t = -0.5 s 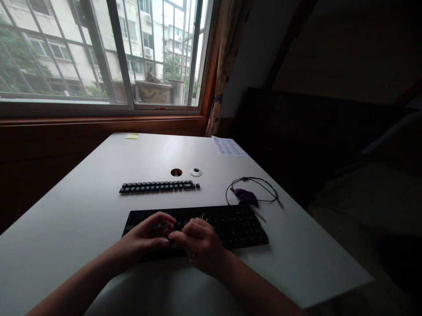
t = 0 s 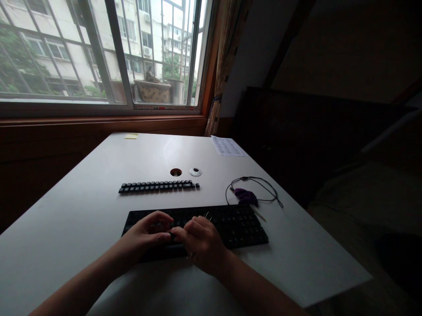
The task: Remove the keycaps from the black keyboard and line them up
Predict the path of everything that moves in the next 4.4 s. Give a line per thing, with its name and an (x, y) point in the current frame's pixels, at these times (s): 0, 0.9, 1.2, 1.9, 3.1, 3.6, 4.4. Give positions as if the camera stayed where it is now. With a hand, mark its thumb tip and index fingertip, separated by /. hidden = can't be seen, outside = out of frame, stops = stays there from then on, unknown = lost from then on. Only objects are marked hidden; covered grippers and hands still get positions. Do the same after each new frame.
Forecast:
black keycap: (172, 235) (172, 233) (176, 230) (207, 183) (202, 184) stops
left hand: (171, 234)/(171, 223) (171, 235)/(172, 222) (171, 233)/(173, 221) (161, 224)/(166, 221) stops
right hand: (181, 237)/(171, 231) (180, 235)/(173, 230) (182, 232)/(175, 228) (208, 184)/(206, 183) (204, 186)/(202, 184) stops

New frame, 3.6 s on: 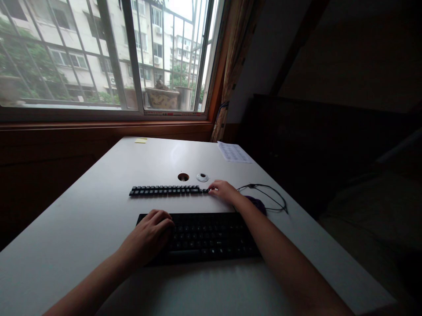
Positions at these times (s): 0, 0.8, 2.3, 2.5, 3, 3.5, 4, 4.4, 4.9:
metal wire keycap puller: hidden hidden (210, 188) (210, 187) (246, 194) (257, 207) (260, 212) (258, 212) (253, 206)
right hand: (210, 192)/(208, 190) (211, 192)/(208, 191) (206, 193)/(204, 191) (207, 192)/(205, 188) (244, 179)/(240, 193) (252, 199)/(254, 212) (253, 201)/(251, 212) (255, 201)/(253, 211) (245, 202)/(248, 212)

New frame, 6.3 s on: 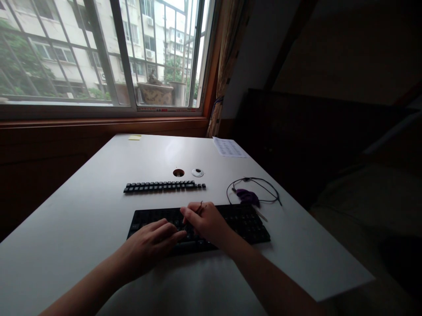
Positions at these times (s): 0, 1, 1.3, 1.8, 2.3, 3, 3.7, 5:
metal wire keycap puller: (193, 214) (194, 218) (195, 219) (196, 218) (194, 224) (193, 222) (195, 223) (197, 230)
black keycap: hidden hidden hidden (184, 230) (175, 226) (175, 223) (172, 219) (180, 224)
left hand: (173, 242)/(186, 234) (176, 251)/(185, 249) (176, 251)/(184, 251) (175, 238)/(181, 237) (173, 229)/(171, 220) (172, 228)/(171, 217) (167, 224)/(169, 224) (170, 227)/(172, 225)
right hand: (183, 209)/(186, 223) (184, 216)/(188, 230) (184, 216)/(188, 230) (193, 206)/(191, 221) (188, 216)/(186, 226) (189, 215)/(185, 225) (191, 216)/(186, 224) (186, 229)/(183, 221)

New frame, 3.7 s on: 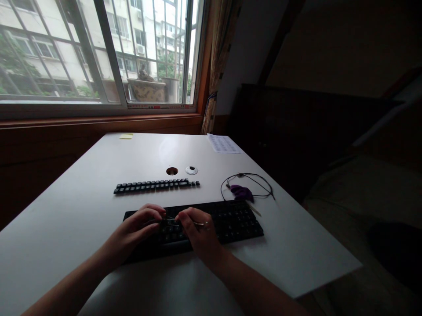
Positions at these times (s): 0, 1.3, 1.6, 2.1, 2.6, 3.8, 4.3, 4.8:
metal wire keycap puller: (186, 222) (188, 229) hidden hidden hidden (217, 177) (248, 190) (245, 199)
black keycap: (163, 219) (170, 224) (202, 187) (204, 183) stops
left hand: (158, 224)/(160, 224) (161, 227)/(164, 225) (162, 232)/(169, 226) stops
right hand: (182, 215)/(177, 223) (177, 229)/(174, 221) (204, 190)/(203, 186) (206, 185)/(204, 183) (205, 183)/(202, 182) (209, 173)/(206, 177) (244, 179)/(243, 192) (239, 195)/(241, 204)

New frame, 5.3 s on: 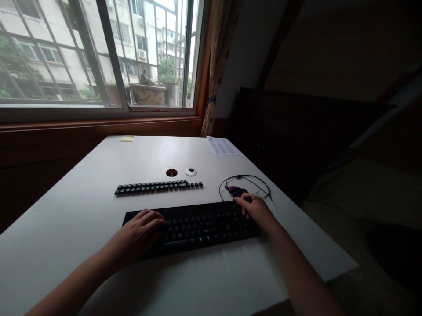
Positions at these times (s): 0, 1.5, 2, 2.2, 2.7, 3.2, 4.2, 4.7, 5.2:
metal wire keycap puller: (243, 203) (180, 220) (182, 224) (183, 222) (185, 220) (199, 226) (189, 235) hidden hidden
black keycap: (235, 209) (166, 222) (164, 223) (163, 222) (164, 220) (162, 217) (165, 219) (208, 182) (207, 183)
left hand: (161, 231)/(168, 226) (164, 228)/(165, 218) (164, 227)/(164, 217) (162, 226)/(162, 216) (162, 224)/(164, 223) (160, 220)/(160, 217) (159, 219)/(161, 221) (160, 227)/(167, 217) (160, 227)/(166, 218)
right hand: (236, 198)/(241, 206) (172, 218)/(173, 220) (171, 226)/(171, 226) (172, 223)/(172, 225) (175, 220)/(175, 223) (189, 213)/(181, 215) (174, 228)/(170, 219) (210, 185)/(208, 182) (210, 186)/(208, 183)

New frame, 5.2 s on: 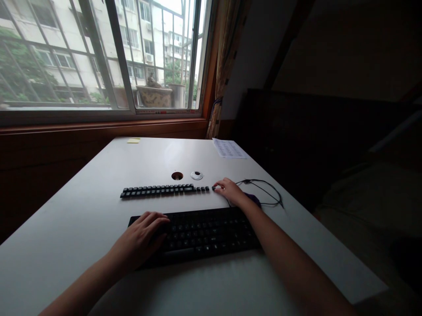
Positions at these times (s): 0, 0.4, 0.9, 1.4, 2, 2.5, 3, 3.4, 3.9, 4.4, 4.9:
metal wire keycap puller: hidden hidden hidden hidden (259, 197) (260, 204) (261, 206) (261, 205) (225, 210) (193, 230) (191, 236)
black keycap: hidden hidden hidden hidden hidden hidden (249, 213) (247, 212) (211, 216) (173, 231) (171, 227)
right hand: (216, 190)/(214, 187) (213, 189)/(211, 186) (214, 190)/(211, 187) (213, 189)/(211, 185) (262, 185)/(256, 195) (259, 197)/(258, 205) (262, 196)/(262, 212) (264, 197)/(264, 213) (227, 201)/(233, 217) (188, 229)/(196, 241) (186, 240)/(190, 245)

